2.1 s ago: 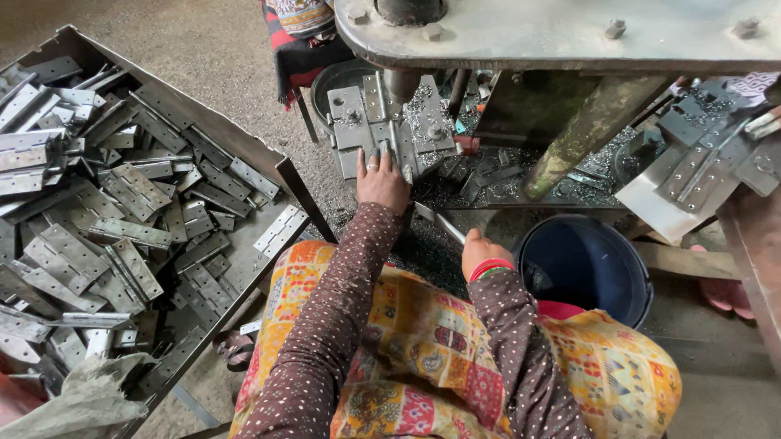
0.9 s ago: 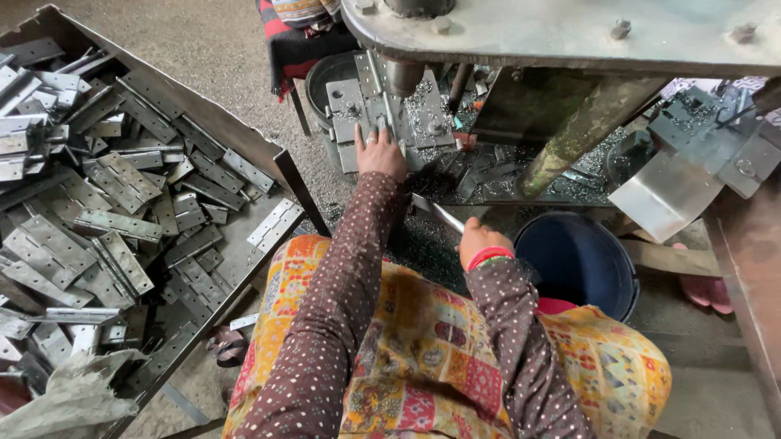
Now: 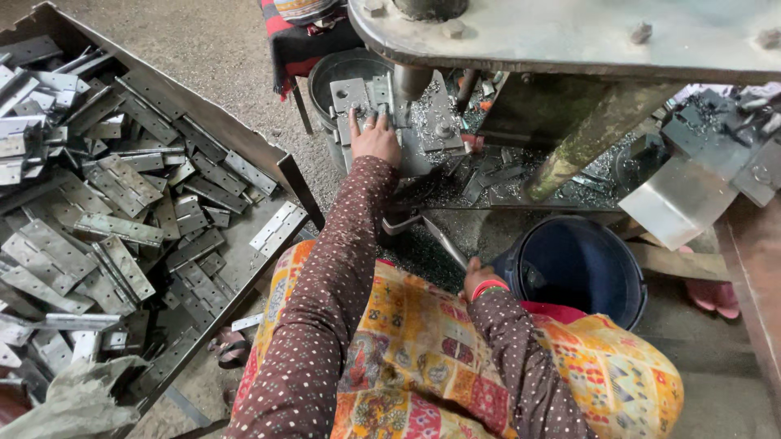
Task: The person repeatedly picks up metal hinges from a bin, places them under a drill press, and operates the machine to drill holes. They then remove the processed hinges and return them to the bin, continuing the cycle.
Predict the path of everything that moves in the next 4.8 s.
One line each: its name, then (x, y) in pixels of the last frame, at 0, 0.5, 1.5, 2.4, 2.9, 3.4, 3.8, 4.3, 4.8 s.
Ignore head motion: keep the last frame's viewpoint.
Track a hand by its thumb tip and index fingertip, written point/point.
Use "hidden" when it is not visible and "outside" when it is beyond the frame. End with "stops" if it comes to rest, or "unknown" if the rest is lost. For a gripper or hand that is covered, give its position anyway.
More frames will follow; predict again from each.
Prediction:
steel lever handle: (447, 243) (451, 224) (456, 226) (451, 228) (445, 236) (451, 241) (452, 223) (455, 230) (453, 234)
steel hinge: (389, 95) (399, 141) (372, 141) (398, 135) (395, 132) (395, 124) (393, 113) (394, 105) (388, 84)
left hand: (390, 133)/(389, 130) (406, 178)/(405, 157) (393, 184)/(380, 156) (407, 165)/(399, 143) (400, 166)/(395, 151) (398, 153)/(396, 134) (400, 153)/(399, 143) (394, 151)/(396, 137) (399, 135)/(394, 137)
right hand: (466, 280)/(480, 256) (472, 248)/(484, 242) (464, 247)/(482, 241) (479, 254)/(484, 251) (475, 257)/(481, 266) (472, 278)/(482, 260) (470, 254)/(485, 245) (470, 266)/(487, 251) (466, 275)/(484, 258)

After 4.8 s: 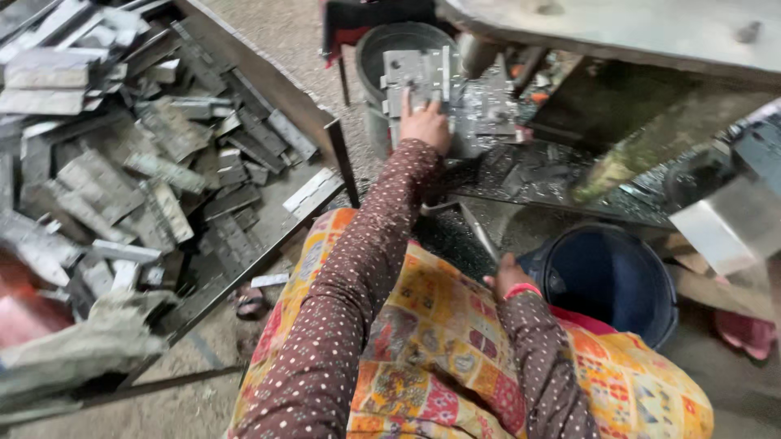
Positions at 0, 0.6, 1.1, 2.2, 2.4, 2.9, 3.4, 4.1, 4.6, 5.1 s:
steel lever handle: (481, 235) (495, 233) (499, 237) (497, 234) (497, 230) (501, 230) (479, 235) stops
steel hinge: (292, 134) (292, 134) (303, 149) (362, 92) (443, 109) (466, 128) (456, 123) (449, 111) (453, 91) (455, 80)
left hand: (448, 127)/(442, 128) (305, 163)/(288, 154) (311, 148)/(289, 150) (359, 132)/(344, 102) (438, 141)/(419, 106) (457, 164)/(457, 139) (452, 158)/(449, 136) (444, 150)/(445, 135) (445, 138)/(444, 129) (445, 122)/(444, 118)
right hand: (487, 278)/(508, 265) (504, 258)/(525, 257) (506, 261)/(527, 262) (506, 259)/(527, 261) (504, 254)/(523, 255) (506, 249)/(524, 253) (501, 264)/(505, 265) (495, 277)/(507, 268) (499, 264)/(504, 264) (500, 266)/(512, 263)

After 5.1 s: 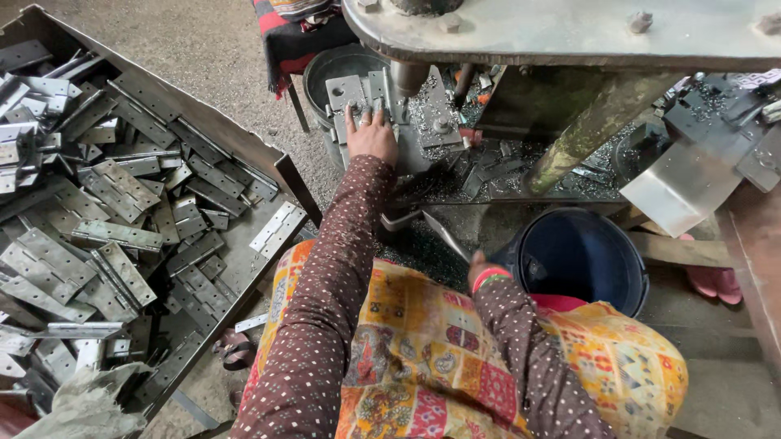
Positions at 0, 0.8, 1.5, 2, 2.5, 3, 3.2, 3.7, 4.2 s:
steel lever handle: (448, 238) (449, 219) (453, 225) (452, 225) (450, 226) (440, 234) (450, 229) (443, 234) (441, 235)
steel hinge: (386, 93) (404, 153) (373, 134) (361, 142) (390, 133) (387, 129) (388, 137) (383, 124) (379, 114)
left hand: (387, 133)/(387, 128) (414, 193)/(415, 178) (381, 158)/(379, 140) (350, 166)/(345, 140) (408, 167)/(393, 140) (397, 172)/(386, 148) (392, 165)/(388, 150) (390, 156)/(387, 135) (386, 157)/(384, 140)
right hand: (471, 260)/(482, 255) (465, 244)/(479, 240) (462, 245)/(479, 239) (459, 246)/(477, 241) (462, 248)/(479, 242) (465, 261)/(471, 256) (467, 257)/(481, 248) (466, 261)/(478, 253) (461, 274)/(475, 256)

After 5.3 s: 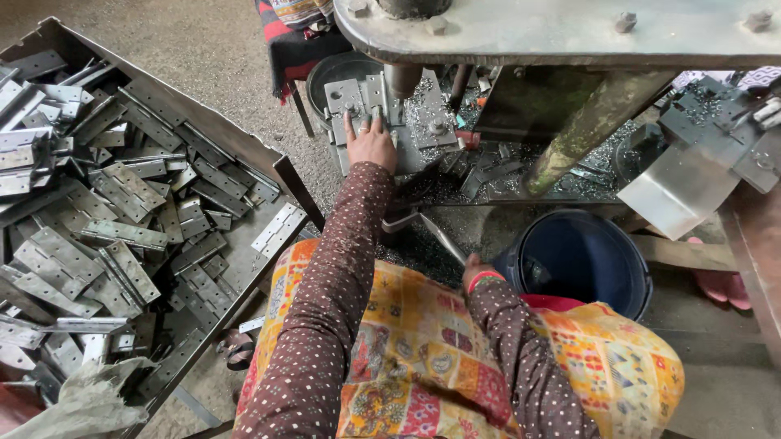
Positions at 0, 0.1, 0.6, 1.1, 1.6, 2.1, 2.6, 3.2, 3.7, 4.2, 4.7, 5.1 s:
steel lever handle: (444, 239) (442, 237) (450, 225) (448, 227) (448, 227) (445, 228) (443, 227) (440, 227) (439, 228) (437, 231) stops
steel hinge: (383, 95) (380, 95) (373, 97) (373, 97) (373, 97) (373, 97) (373, 97) (373, 97) (370, 95) (367, 94) stops
steel hinge: (220, 199) (220, 199) (220, 199) (211, 200) (266, 238) (262, 234) (237, 241) (379, 160) (382, 139) stops
left hand: (382, 133)/(381, 122) (389, 145)/(389, 143) (260, 191)/(243, 180) (236, 202)/(204, 197) (261, 246)/(248, 233) (276, 254)/(255, 245) (232, 253)/(219, 244) (361, 183)/(354, 165) (391, 171)/(382, 153) (383, 169)/(381, 154) stops
right hand: (462, 278)/(478, 253) (462, 274)/(476, 256) (464, 246)/(485, 244) (461, 250)/(480, 247) (459, 250)/(480, 247) (458, 251)/(478, 249) (455, 249)/(475, 245) (452, 249)/(471, 246) (452, 250)/(468, 245) (463, 257)/(470, 248) (454, 267)/(467, 253) (462, 240)/(470, 258)

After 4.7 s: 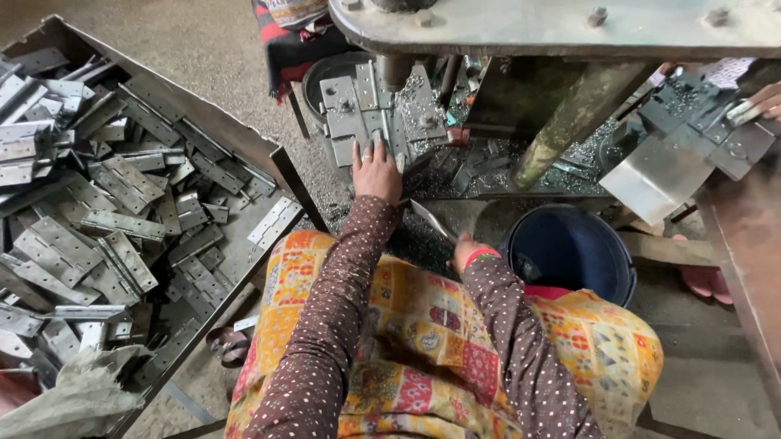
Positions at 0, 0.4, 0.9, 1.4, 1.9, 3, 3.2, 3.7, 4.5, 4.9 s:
steel hinge: (383, 132) (383, 132) (377, 123) (381, 120) (379, 125) (374, 95) (373, 90) (400, 150) (372, 130) (397, 136)
left hand: (390, 161)/(387, 149) (387, 159)/(385, 146) (387, 156)/(383, 146) (386, 161)/(386, 144) (386, 164)/(383, 150) (378, 138)/(379, 136) (380, 137)/(381, 136) (395, 183)/(394, 162) (355, 140)/(350, 112) (403, 170)/(389, 146)
right hand: (456, 259)/(469, 246) (464, 233)/(471, 251) (457, 243)/(470, 230) (456, 261)/(468, 247) (451, 277)/(465, 260) (457, 261)/(469, 246) (454, 277)/(467, 255) (451, 236)/(467, 230) stops

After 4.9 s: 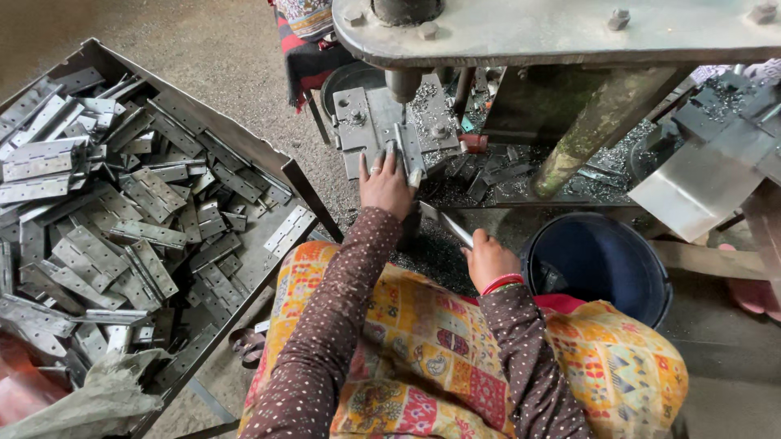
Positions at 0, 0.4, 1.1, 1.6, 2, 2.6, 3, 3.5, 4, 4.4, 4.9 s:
steel hinge: (399, 146) (393, 140) (386, 123) (382, 113) (384, 121) (374, 105) (379, 104) stops
dark steel hinge: (215, 252) (215, 252) (215, 252) (215, 252) (215, 252) (215, 252) (215, 252) (215, 252) (215, 252) (228, 220) (279, 195)
left hand: (410, 179)/(395, 154) (407, 171)/(393, 155) (395, 163)/(389, 148) (393, 150)/(391, 141) (394, 157)/(392, 147) (417, 201)/(413, 172) (389, 142)/(386, 132) (332, 186)/(330, 164) (229, 227)/(220, 214) (241, 215)/(236, 212) (251, 169)/(233, 155)
right hand: (462, 249)/(479, 243) (476, 258)/(483, 265) (471, 277)/(479, 265) (464, 282)/(480, 260) (466, 273)/(481, 252) (462, 268)/(480, 246) (472, 262)/(481, 253) (470, 250)/(488, 245) (467, 248)/(485, 239) (466, 247)/(484, 243) (461, 249)/(477, 243)

